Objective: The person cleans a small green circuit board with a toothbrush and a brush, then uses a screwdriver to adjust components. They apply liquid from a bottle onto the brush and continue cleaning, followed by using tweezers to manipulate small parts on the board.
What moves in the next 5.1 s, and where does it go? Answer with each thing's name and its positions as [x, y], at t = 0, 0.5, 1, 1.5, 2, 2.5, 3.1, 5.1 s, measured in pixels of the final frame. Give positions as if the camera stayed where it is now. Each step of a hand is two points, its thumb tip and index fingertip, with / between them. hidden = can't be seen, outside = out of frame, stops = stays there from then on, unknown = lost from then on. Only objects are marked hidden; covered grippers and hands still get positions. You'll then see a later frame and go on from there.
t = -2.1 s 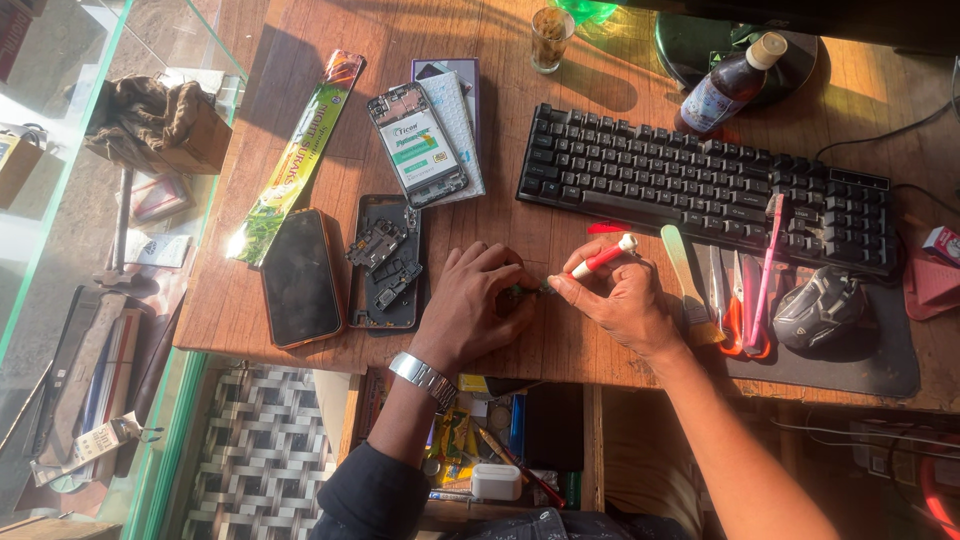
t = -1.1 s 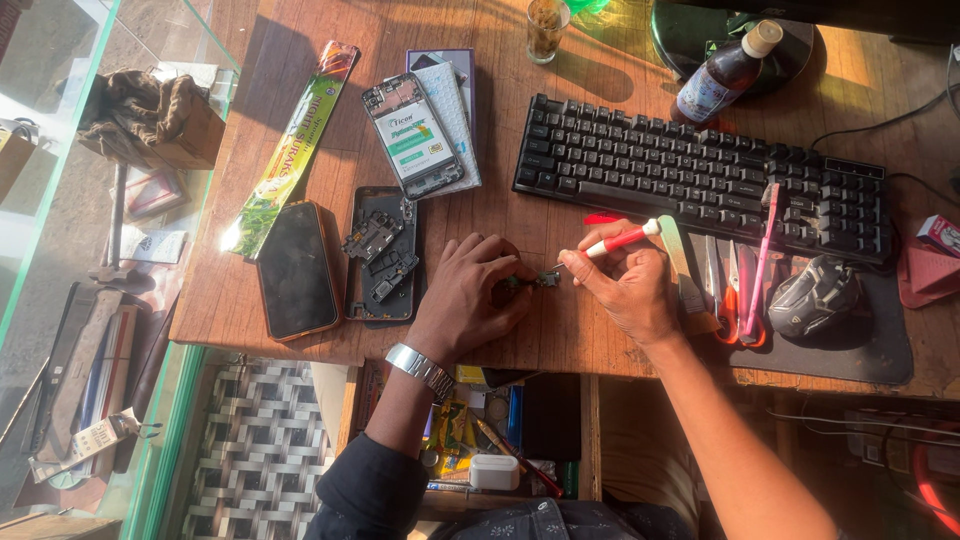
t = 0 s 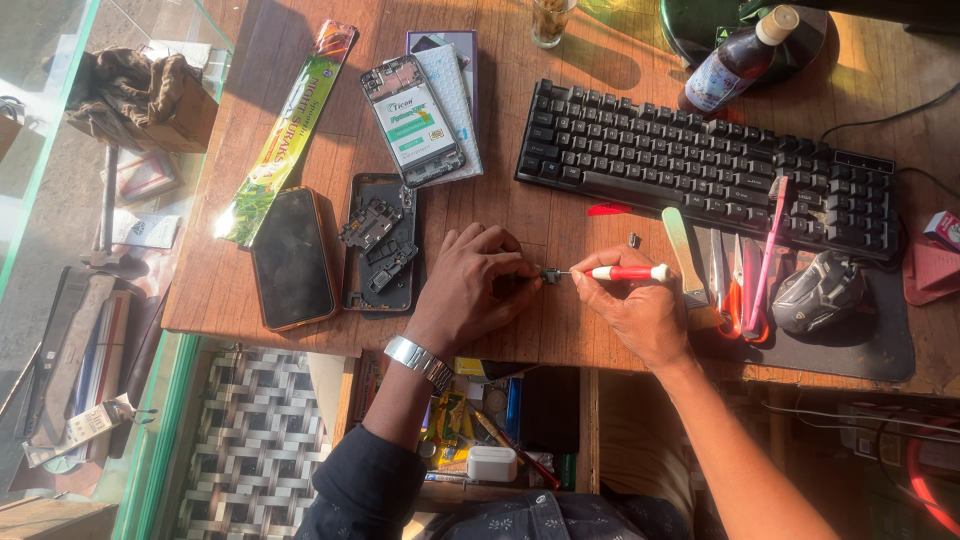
red and white screwdriver: [619, 273] [620, 273] [620, 275] [619, 274] [619, 276] [620, 275] [640, 264] [591, 223]
brown bottle with label: [730, 67] [730, 67] [730, 67] [730, 67] [730, 67] [730, 67] [730, 67] [774, 69]
left hand: [537, 284]/[530, 278] [534, 285]/[528, 278] [535, 284]/[527, 277] [534, 285]/[528, 277] [534, 286]/[528, 278] [531, 284]/[526, 279] [543, 290]/[539, 252] [543, 296]/[531, 275]
right hand: [579, 278]/[582, 272] [578, 280]/[579, 274] [578, 280]/[581, 274] [578, 279]/[581, 275] [578, 280]/[578, 275] [577, 280]/[579, 276] [592, 257]/[600, 253] [819, 34]/[817, 18]

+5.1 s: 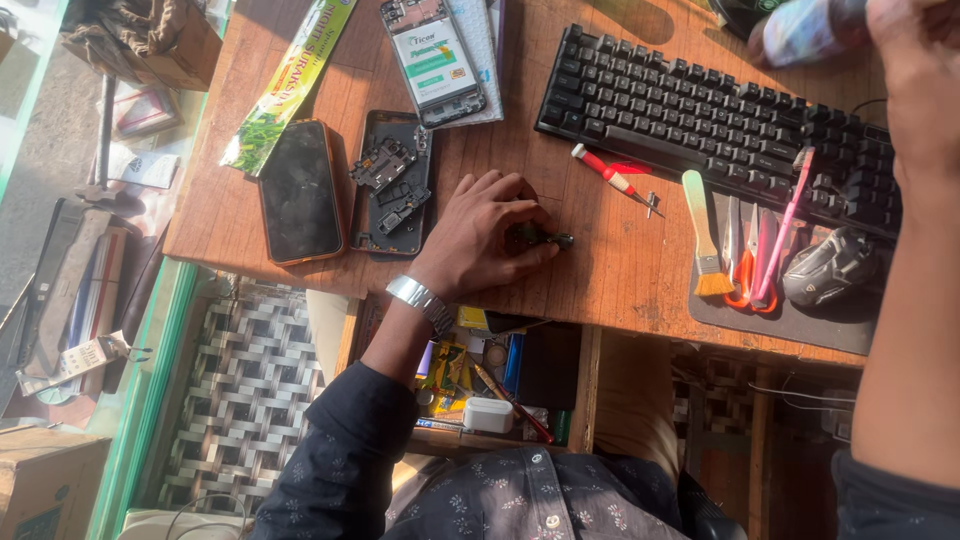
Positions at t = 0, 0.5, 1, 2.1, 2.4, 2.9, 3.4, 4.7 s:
brown bottle with label: [818, 30] [656, 254] [676, 300] [703, 324] [783, 336] [801, 337] [828, 340] [725, 205]
cream bottle cap: hidden [688, 234] [703, 273] [665, 244] hidden hidden hidden [634, 283]
flat brush with pale green handle: [702, 234] [702, 234] [702, 234] [702, 234] [702, 234] [722, 260] [834, 243] [620, 313]
left hand: [551, 256]/[540, 235] [585, 234]/[591, 181] [705, 306]/[729, 254] [701, 273]/[679, 229] [647, 250]/[668, 224] [672, 249]/[705, 260] [745, 235]/[789, 214] [628, 299]/[629, 247]
right hand: outside [656, 253]/[684, 212] [612, 308]/[629, 292] [658, 314]/[715, 287] [728, 320]/[787, 302] [737, 323]/[803, 298] [757, 319]/[830, 298] [696, 223]/[673, 210]

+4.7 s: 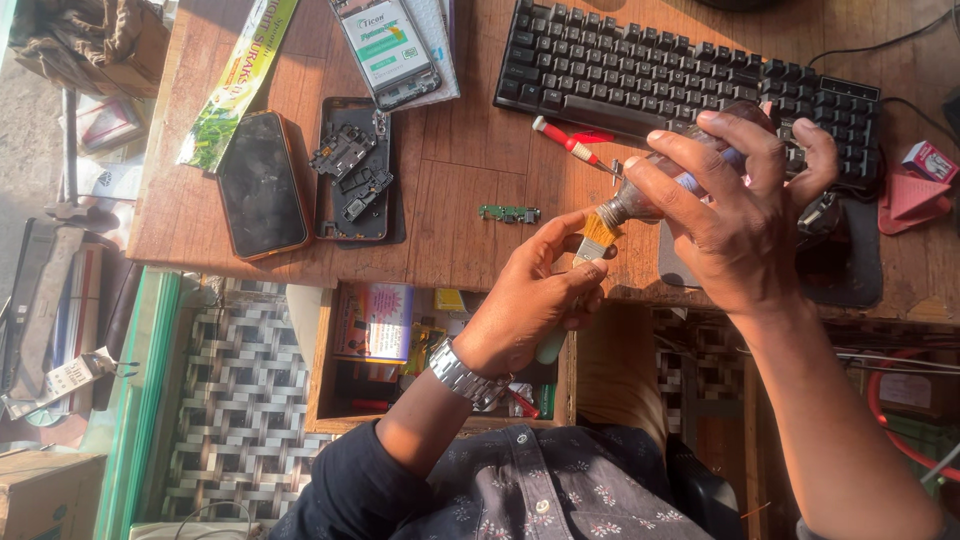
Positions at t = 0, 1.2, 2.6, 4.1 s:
brown bottle with label: [690, 165] [679, 170] [704, 146] [704, 146]
flat brush with pale green handle: [579, 270] [575, 275] [578, 275] [518, 205]
left hand: [602, 266]/[601, 216] [609, 262]/[612, 213] [594, 267]/[593, 244] [520, 225]/[501, 214]
right hand: [664, 186]/[639, 174] [649, 180]/[639, 162] [670, 212]/[732, 185] [597, 232]/[567, 216]

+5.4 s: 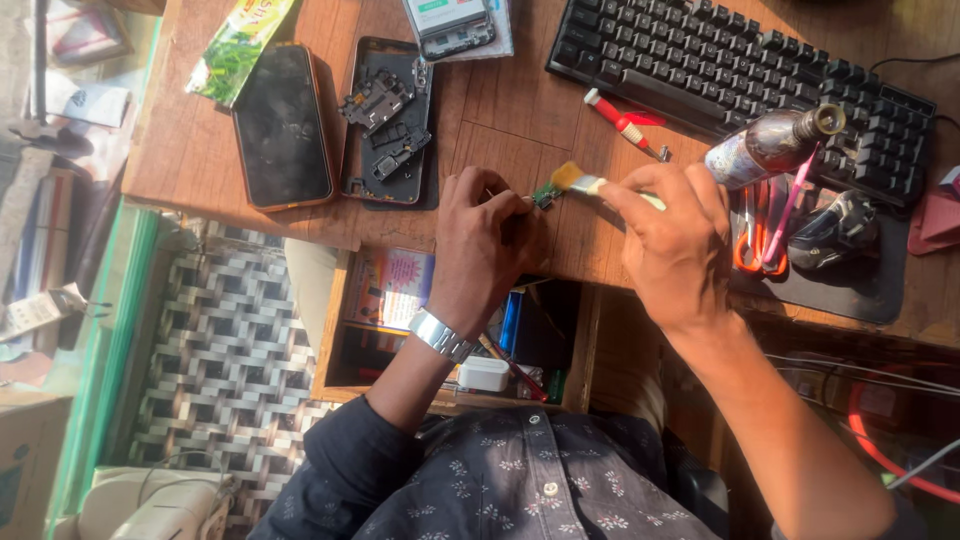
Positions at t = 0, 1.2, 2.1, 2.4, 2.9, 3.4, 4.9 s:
small green circuit board: [537, 198] [526, 203] [537, 202] [553, 188] [579, 165] [578, 173] [581, 174]
flat brush with pale green handle: [603, 187] [579, 197] [593, 171] [586, 175] [659, 177] [617, 161] [602, 158]
left hand: [535, 219]/[527, 209] [537, 215]/[527, 211] [531, 222]/[530, 207] [529, 222]/[527, 209] [552, 187]/[565, 159] [552, 211]/[564, 175] [547, 214]/[563, 181]
right hand: [623, 214]/[593, 199] [604, 210]/[597, 198] [618, 191]/[589, 184] [616, 188]/[593, 179] [667, 188]/[680, 167] [659, 175]/[631, 164] [636, 142]/[614, 129]

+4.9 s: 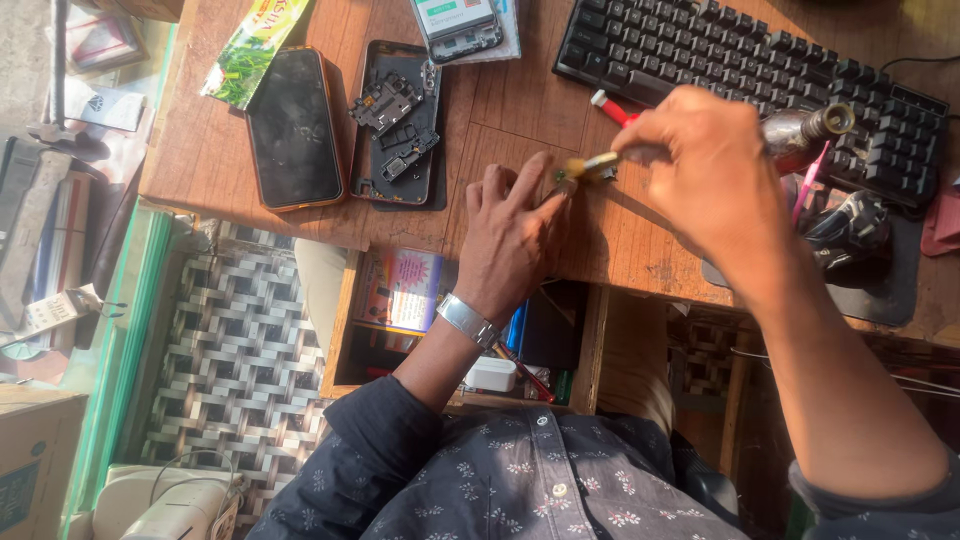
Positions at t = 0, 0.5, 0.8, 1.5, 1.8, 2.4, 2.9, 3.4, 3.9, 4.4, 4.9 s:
small green circuit board: [588, 175] [583, 182] [583, 179] [582, 185] [580, 186] [575, 190] [582, 184] [576, 194] [568, 181] stops
flat brush with pale green handle: [609, 159] [643, 165] [642, 177] [637, 180] [641, 174] [648, 169] [614, 193] [671, 167] [685, 187] [619, 188] [620, 181]
left hand: [554, 215]/[570, 183] [551, 239]/[565, 197] [553, 237]/[564, 200] [557, 227]/[565, 196] [557, 230]/[567, 197] [556, 224]/[564, 185] [558, 234]/[563, 209] [560, 219]/[551, 208] [549, 207]/[551, 183] [546, 210]/[548, 182] [544, 200]/[545, 182]
right hand: [644, 143]/[621, 130] [625, 172]/[630, 156] [631, 170]/[635, 159] [644, 160]/[641, 170] [643, 152]/[648, 167] [648, 150]/[645, 155] [617, 177]/[621, 183] [679, 155]/[677, 163] [676, 189]/[690, 174] [627, 194]/[621, 179] [625, 180]/[617, 169]

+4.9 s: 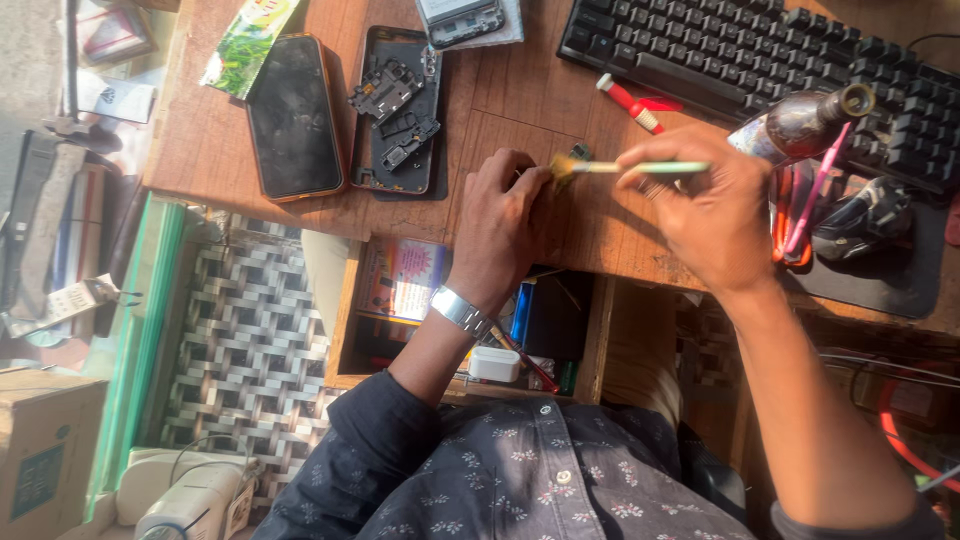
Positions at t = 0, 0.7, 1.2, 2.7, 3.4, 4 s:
small green circuit board: [569, 166] [564, 166] [557, 169] [551, 181] stops
flat brush with pale green handle: [629, 168] [722, 230] [760, 231] [744, 215] stops
metal tweezers: hidden hidden hidden [757, 228] [796, 196] [875, 152]
orange-handled scissors: [786, 225] [786, 225] [786, 225] [786, 225] [810, 229] [832, 215]
left hand: [551, 189]/[552, 170] [544, 194]/[549, 172] [556, 195]/[542, 169] [542, 207]/[535, 193] [547, 204]/[541, 176] [541, 209]/[540, 180]
right hand: [634, 167]/[626, 156] [714, 229]/[725, 223] [746, 232]/[763, 211] [774, 223]/[783, 219] [827, 216]/[837, 226] [912, 191]/[915, 202]

